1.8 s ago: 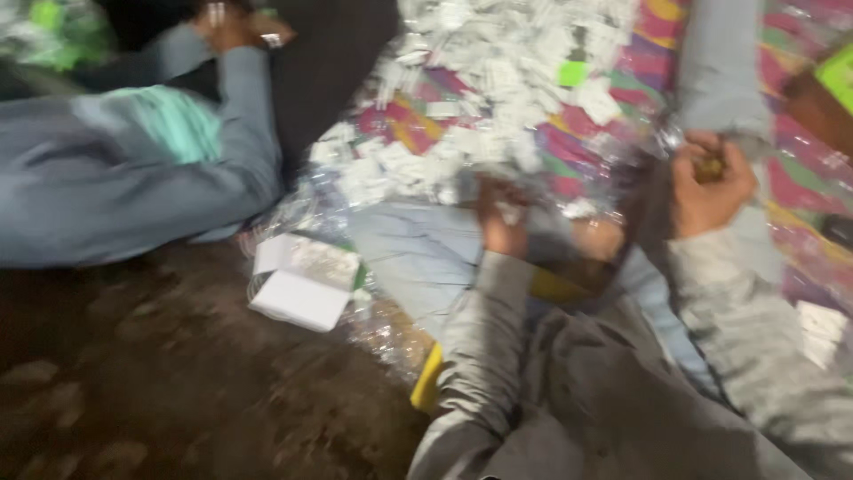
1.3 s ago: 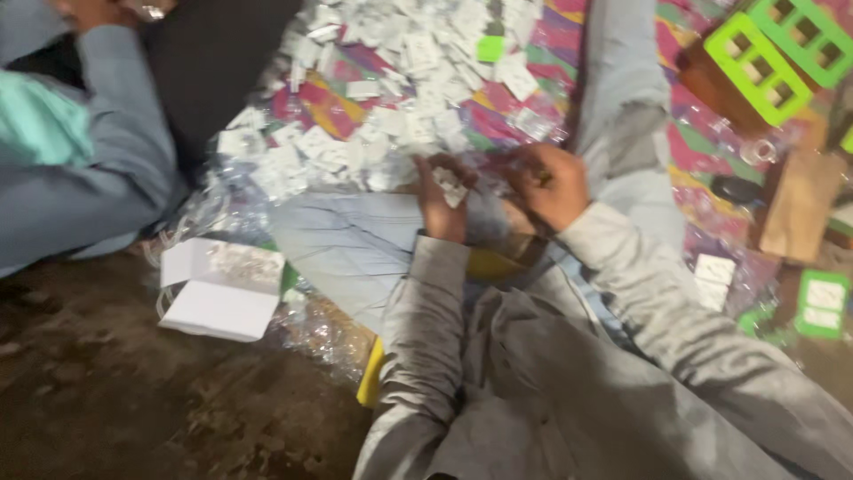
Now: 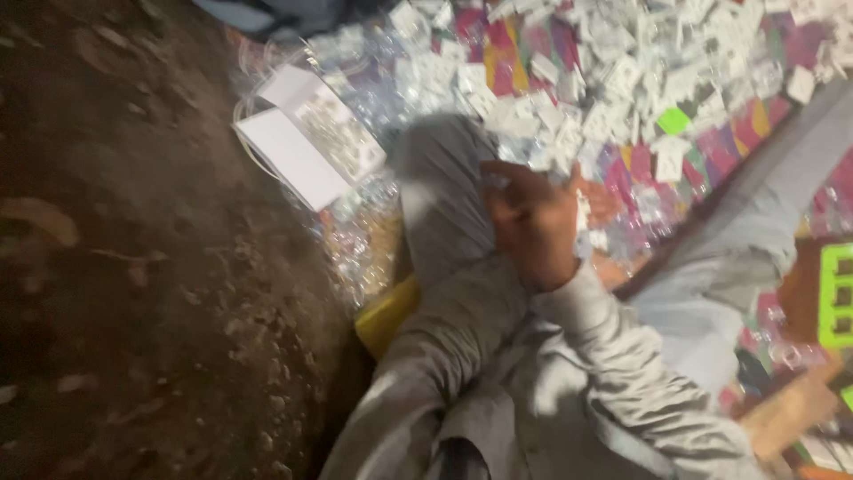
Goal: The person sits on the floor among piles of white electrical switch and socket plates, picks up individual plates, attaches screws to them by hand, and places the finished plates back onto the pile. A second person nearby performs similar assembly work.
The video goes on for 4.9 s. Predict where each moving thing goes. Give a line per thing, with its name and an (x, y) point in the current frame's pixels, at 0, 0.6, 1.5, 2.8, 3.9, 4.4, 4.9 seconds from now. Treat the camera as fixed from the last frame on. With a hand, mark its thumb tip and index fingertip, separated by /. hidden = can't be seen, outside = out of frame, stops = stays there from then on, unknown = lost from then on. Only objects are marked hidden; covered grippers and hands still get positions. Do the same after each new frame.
yellow-handled screwdriver: hidden (588, 237) hidden hidden (646, 212) (616, 217) (583, 223)
white socket plate: (649, 204) (649, 204) (649, 204) (643, 198) (634, 198) (549, 182) (548, 191)
left hand: (570, 171)/(600, 189) (564, 179)/(587, 174) (549, 280)/(577, 228) (559, 156)/(556, 155) (590, 206)/(590, 184) (548, 153)/(565, 179) (548, 161)/(546, 192)
right hand: (488, 192)/(492, 167) (566, 229)/(574, 222) (586, 257)/(621, 223) (647, 204)/(646, 200) (607, 209)/(639, 196) (615, 226)/(619, 209) (579, 232)/(582, 221)

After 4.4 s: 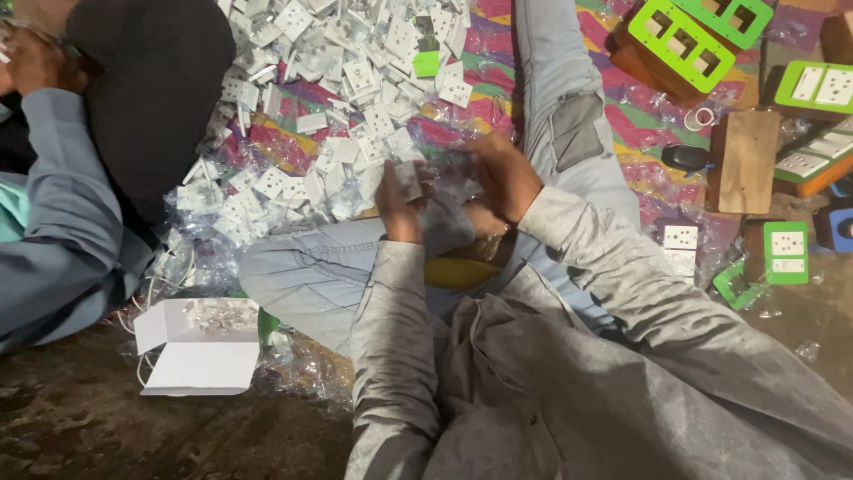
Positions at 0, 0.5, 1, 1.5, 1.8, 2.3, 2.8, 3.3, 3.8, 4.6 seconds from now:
yellow-handled screwdriver: (466, 162) (445, 194) (447, 195) (448, 186) (445, 183) (443, 187) (442, 190) (467, 167) (492, 145) (483, 159)
white socket plate: (408, 180) (413, 186) (409, 188) (427, 191) (428, 187) (424, 184) (421, 189) (428, 205) (416, 203) (439, 192)
left hand: (386, 163)/(418, 164) (389, 169)/(416, 186) (378, 175)/(411, 180) (405, 169)/(425, 175) (407, 170)/(429, 183) (420, 186)/(403, 171) (399, 180)/(417, 173) (431, 174)/(461, 174) (394, 176)/(414, 196) (404, 168)/(434, 164)
right hand: (472, 169)/(462, 154) (448, 203)/(443, 192) (440, 201)/(443, 192) (448, 189)/(455, 176) (449, 189)/(455, 179) (442, 192)/(448, 180) (441, 198)/(447, 186) (439, 202)/(444, 193) (494, 125)/(487, 159) (454, 164)/(448, 167)

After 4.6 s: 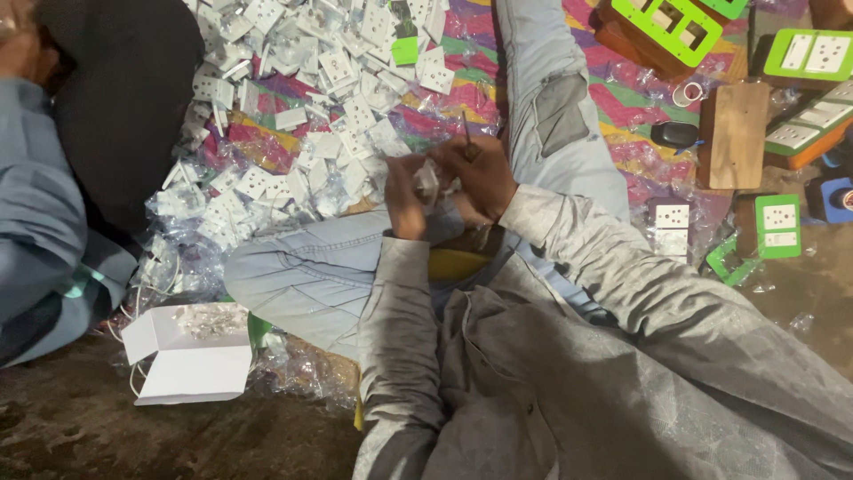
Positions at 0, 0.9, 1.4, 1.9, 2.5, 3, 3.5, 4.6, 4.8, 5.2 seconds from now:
yellow-handled screwdriver: (469, 147) (438, 166) (451, 156) hidden hidden (485, 132) (481, 113) hidden hidden hidden
white socket plate: (426, 183) (417, 176) (399, 189) (400, 196) (381, 198) (366, 190) (390, 187) (433, 155) (429, 158) (405, 178)
left hand: (388, 160)/(420, 155) (405, 166)/(414, 155) (377, 168)/(391, 169) (356, 170)/(392, 187) (331, 174)/(372, 190) (315, 181)/(358, 184) (343, 169)/(387, 175) (380, 131)/(425, 136) (389, 137)/(389, 173) (365, 154)/(384, 156)
right hand: (439, 154)/(433, 157) (422, 181)/(426, 170) (433, 169)/(444, 156) (445, 218)/(447, 216) (439, 204)/(437, 199) (456, 150)/(459, 110) (452, 145)/(455, 126) (252, 330)/(214, 302) (324, 239)/(318, 247) (438, 192)/(428, 143)

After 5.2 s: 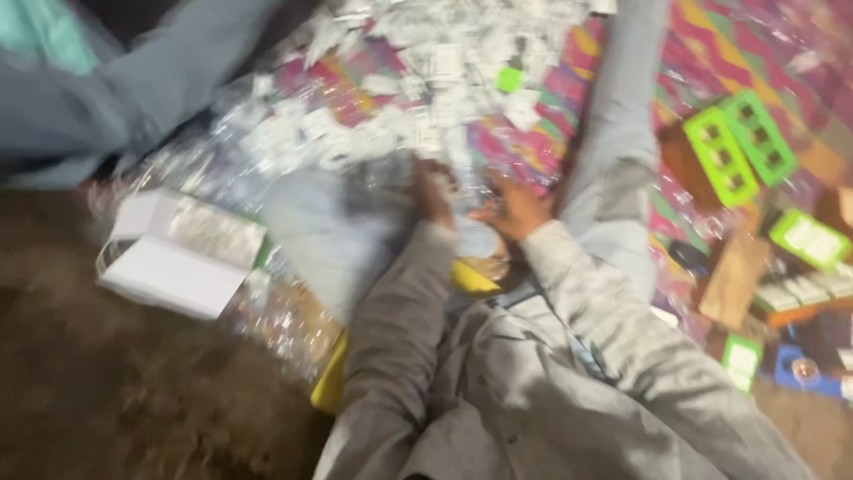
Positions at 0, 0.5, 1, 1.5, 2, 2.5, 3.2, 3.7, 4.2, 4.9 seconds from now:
yellow-handled screwdriver: hidden hidden hidden hidden hidden hidden (516, 161) (487, 211) (490, 210) (484, 198)
white socket plate: (444, 188) (411, 187) (423, 182) (469, 175) hidden hidden hidden hidden hidden hidden
white socket plate: (521, 115) (521, 115) (521, 115) (521, 115) (521, 115) (504, 129) (456, 178) (440, 182) (462, 184) (462, 187)
left hand: (419, 150)/(435, 160) (379, 159)/(409, 172) (401, 150)/(421, 163) (452, 155)/(452, 157) (425, 151)/(433, 158) (426, 164)/(439, 175) (446, 162)/(454, 160) (423, 156)/(435, 168) (455, 166)/(452, 174) (454, 171)/(448, 172)
right hand: (473, 213)/(484, 166) (501, 181)/(501, 180) (517, 160)/(526, 156) (471, 183)/(468, 178) (607, 31)/(592, 12) (499, 138)/(511, 118) (504, 167)/(503, 155) (489, 221)/(483, 196) (486, 218)/(484, 201) (481, 202)/(493, 198)

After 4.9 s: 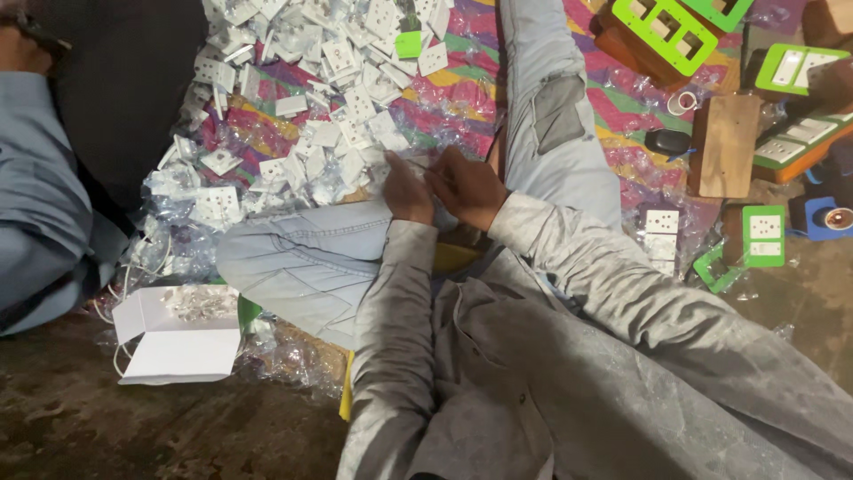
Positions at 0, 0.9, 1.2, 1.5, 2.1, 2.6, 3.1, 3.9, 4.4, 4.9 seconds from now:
yellow-handled screwdriver: (432, 172) (425, 187) (440, 166) (454, 154) (480, 133) (471, 143) (483, 133) (479, 137) (469, 152) (461, 162)
white socket plate: (417, 165) (423, 190) (410, 182) (424, 167) (455, 159) (450, 162) (458, 153) (427, 153) (413, 162) (396, 166)
left hand: (401, 154)/(402, 155) (421, 153)/(441, 153) (398, 156)/(418, 164) (436, 162)/(404, 141) (431, 143)/(444, 146) (428, 135)/(439, 143) (434, 126)/(441, 138) (445, 137)/(445, 146) (384, 141)/(401, 141) (363, 144)/(382, 153)
right hand: (430, 177)/(441, 168) (431, 193)/(442, 187) (451, 166)/(437, 164) (437, 190)/(443, 150) (472, 140)/(471, 134) (451, 150)/(453, 140) (465, 130)/(469, 143) (463, 140)/(461, 142) (451, 163)/(452, 163) (446, 177)/(450, 175)

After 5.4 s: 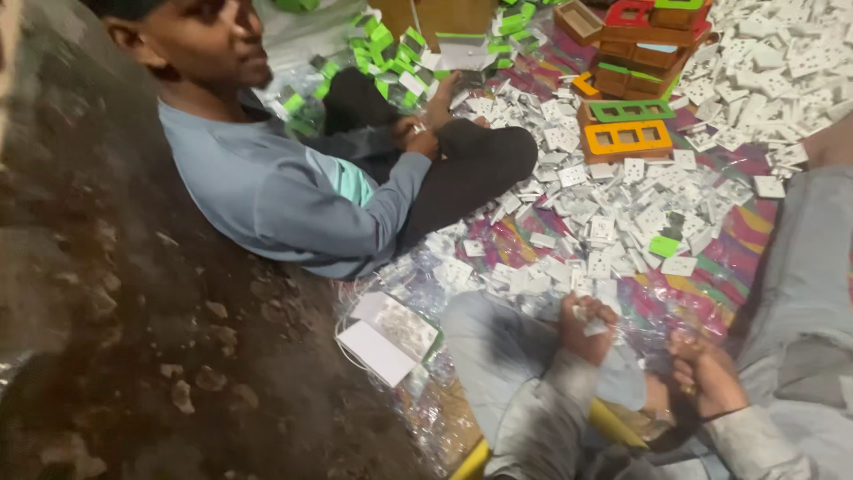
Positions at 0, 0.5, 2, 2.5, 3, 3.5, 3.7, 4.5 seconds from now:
yellow-handled screwdriver: (688, 340) (648, 372) (717, 339) (666, 352) stops
white socket plate: (594, 324) (585, 313) (611, 327) (641, 344) stops
left hand: (577, 285)/(578, 300) (560, 286)/(570, 292) (603, 289)/(607, 305) (649, 315)/(648, 331) (649, 314)/(649, 333) (649, 316)/(653, 329) (647, 317)/(651, 332) (647, 319)/(645, 335)
right hand: (669, 342)/(669, 338) (627, 372)/(625, 374) (691, 330)/(699, 313) (651, 354)/(658, 337) (654, 358)/(660, 342) (650, 352)/(653, 346) (646, 348)/(641, 346) (668, 343)/(670, 350)

